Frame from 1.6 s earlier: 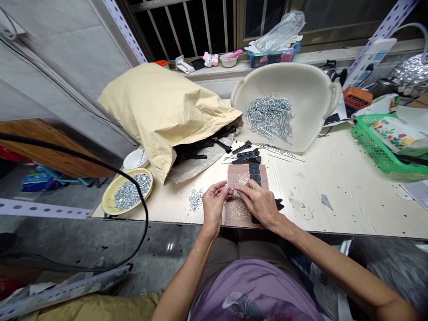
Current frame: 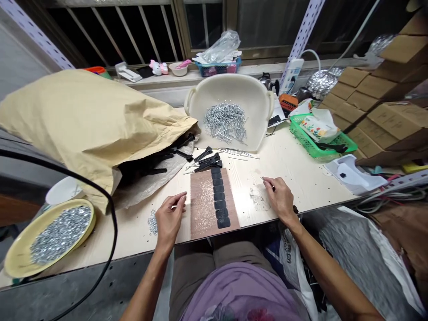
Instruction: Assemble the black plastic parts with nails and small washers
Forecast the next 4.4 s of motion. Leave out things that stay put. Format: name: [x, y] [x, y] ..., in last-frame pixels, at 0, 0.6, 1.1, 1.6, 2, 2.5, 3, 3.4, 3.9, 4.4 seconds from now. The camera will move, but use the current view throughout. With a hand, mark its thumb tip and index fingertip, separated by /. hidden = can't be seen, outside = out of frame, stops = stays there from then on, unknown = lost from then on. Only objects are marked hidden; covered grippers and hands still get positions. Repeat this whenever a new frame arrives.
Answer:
black plastic part with metal rod: [278, 192] [289, 194] [286, 195] [260, 199] [251, 201] [250, 200] [243, 199] [241, 199] [238, 200] [237, 196]
left hand: [186, 198]/[188, 193] [249, 178]/[249, 179] [248, 178]/[250, 179] [235, 183]/[233, 186] [225, 191]/[223, 187] [219, 195]/[217, 193] [214, 194]/[215, 192] [212, 195]/[213, 194] [211, 194]/[211, 193] [207, 193]/[208, 191]
right hand: [266, 182]/[263, 178] [282, 188]/[277, 183] [278, 190]/[273, 184] [245, 193]/[237, 184] [235, 196]/[231, 194] [228, 198]/[227, 196] [224, 197]/[224, 197] [222, 197]/[221, 198] [218, 196]/[217, 198] [219, 194]/[219, 193]

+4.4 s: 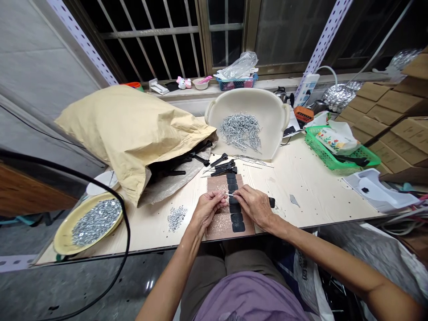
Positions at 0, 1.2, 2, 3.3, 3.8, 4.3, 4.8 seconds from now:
black plastic part with metal rod: [254, 200] [249, 201] [247, 202] [256, 179] [257, 179] [272, 186] [268, 191]
left hand: [226, 194]/[226, 193] [226, 195]/[225, 195] [227, 197]/[226, 198] [222, 192]/[225, 190] [223, 191]/[226, 189] [232, 182]/[235, 181] [237, 180]/[236, 185]
right hand: [236, 196]/[236, 196] [233, 196]/[233, 199] [233, 197]/[233, 202] [241, 180]/[241, 182] [245, 176]/[241, 177] [262, 185]/[255, 183] [255, 189]/[247, 185]

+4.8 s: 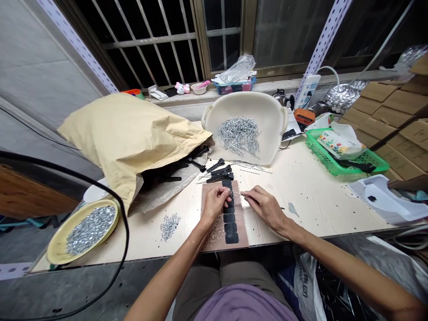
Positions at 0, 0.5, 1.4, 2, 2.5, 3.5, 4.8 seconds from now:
black plastic part with metal rod: [262, 202] [258, 202] [254, 206] [254, 208] [251, 206] [237, 207] [244, 206]
left hand: [231, 189]/[230, 193] [230, 193]/[229, 195] [227, 195]/[226, 192] [225, 197]/[225, 195] [224, 201]/[223, 201] [219, 201]/[217, 202] [219, 200]/[217, 200]
right hand: [248, 199]/[241, 194] [242, 200]/[236, 196] [236, 200]/[235, 199] [234, 202]/[233, 201] [233, 204]/[232, 202] [224, 210]/[227, 201] [229, 203]/[230, 207]

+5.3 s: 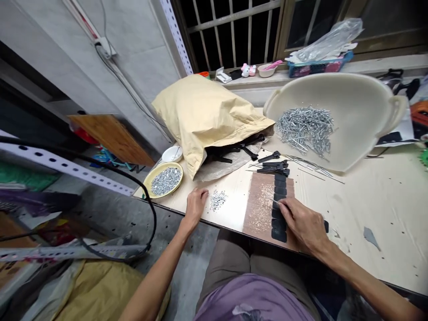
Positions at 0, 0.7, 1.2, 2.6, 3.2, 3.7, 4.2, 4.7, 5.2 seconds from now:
black plastic part with metal rod: [304, 216] [290, 212] [271, 201] [286, 203] [288, 205] [290, 203] [295, 203] [310, 185] [310, 185]
left hand: [207, 194]/[210, 194] [214, 190]/[216, 191] [238, 185]/[238, 187] [255, 192]/[253, 194] [260, 193]/[255, 196] [266, 193]/[261, 194] [268, 190]/[265, 195] [266, 189]/[268, 190] [262, 191]/[263, 179]
right hand: [281, 206]/[280, 205] [268, 206]/[268, 204] [253, 198]/[243, 188] [263, 195]/[265, 198] [266, 196]/[268, 203] [271, 194]/[273, 199] [274, 194]/[278, 202] [293, 178]/[293, 182] [290, 190]/[289, 195]

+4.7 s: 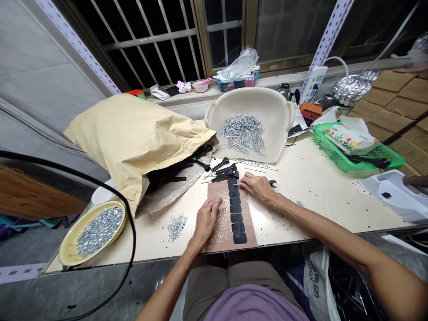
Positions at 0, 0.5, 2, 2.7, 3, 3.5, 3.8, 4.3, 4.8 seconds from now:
black plastic part with metal rod: [255, 184] [254, 184] [282, 186] stops
black plastic part with metal rod: hidden [223, 177] [220, 181] [218, 179] [214, 201] [214, 220] [225, 214] [232, 211] [235, 213]
left hand: [219, 202]/[223, 200] [217, 204]/[217, 192] [197, 211]/[202, 204] [165, 245]/[168, 240] [168, 246]/[172, 243] [178, 226]/[183, 226] [192, 218]/[195, 217] [197, 214]/[200, 213] [202, 213]/[204, 212]
right hand: [241, 182]/[243, 185] [240, 194]/[241, 199] [217, 182]/[217, 182] [213, 180]/[208, 178] [209, 203]/[204, 201] [199, 225]/[193, 222] [208, 217]/[203, 214] [212, 214]/[210, 213] [216, 211]/[220, 215]

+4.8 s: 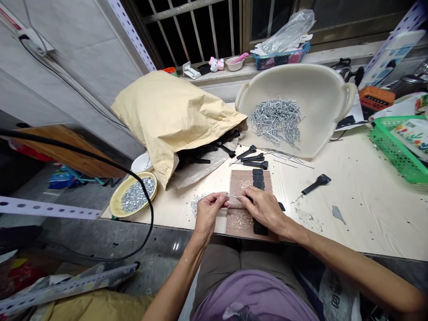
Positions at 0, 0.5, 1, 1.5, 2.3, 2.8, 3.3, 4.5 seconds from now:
black plastic part with metal rod: [262, 202] [270, 199] [276, 197] [270, 199] [302, 176] [295, 177] [297, 172] [345, 205]
left hand: [226, 196]/[227, 196] [233, 194]/[235, 194] [235, 193]/[236, 197] [241, 196]/[242, 199] [243, 192]/[243, 183] [241, 192]/[242, 183] [241, 191]/[242, 182] [198, 200]/[199, 194]
right hand: [241, 197]/[244, 201] [246, 196]/[245, 196] [250, 196]/[249, 199] [252, 196]/[255, 203] [271, 184]/[272, 186] [269, 189]/[268, 192] [269, 185]/[268, 187] [242, 165]/[244, 162]

